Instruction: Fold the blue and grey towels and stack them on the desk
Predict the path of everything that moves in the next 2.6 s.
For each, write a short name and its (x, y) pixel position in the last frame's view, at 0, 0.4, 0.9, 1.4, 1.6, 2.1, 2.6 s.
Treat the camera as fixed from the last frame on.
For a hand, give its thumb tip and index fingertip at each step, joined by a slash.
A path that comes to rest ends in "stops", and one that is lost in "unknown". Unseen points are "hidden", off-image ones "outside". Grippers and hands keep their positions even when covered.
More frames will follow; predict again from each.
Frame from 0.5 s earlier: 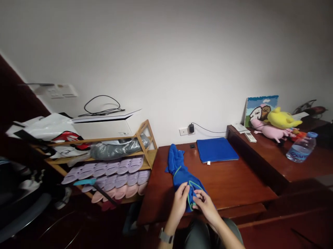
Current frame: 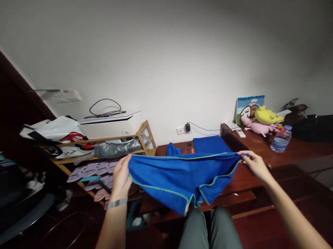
blue towel with green trim: (183, 177) (190, 193) (196, 184) (195, 174) stops
left hand: (132, 154)/(131, 155) (112, 180)/(113, 180) (154, 158)/(154, 163) (171, 157)/(169, 155) (166, 149)/(163, 147) (166, 176)/(165, 171) (171, 170)/(171, 165)
right hand: (240, 154)/(238, 154) (273, 167)/(267, 168) (231, 148)/(227, 149) (213, 174)/(213, 169) (213, 174)/(213, 168) (219, 176)/(219, 170) (216, 164)/(216, 159)

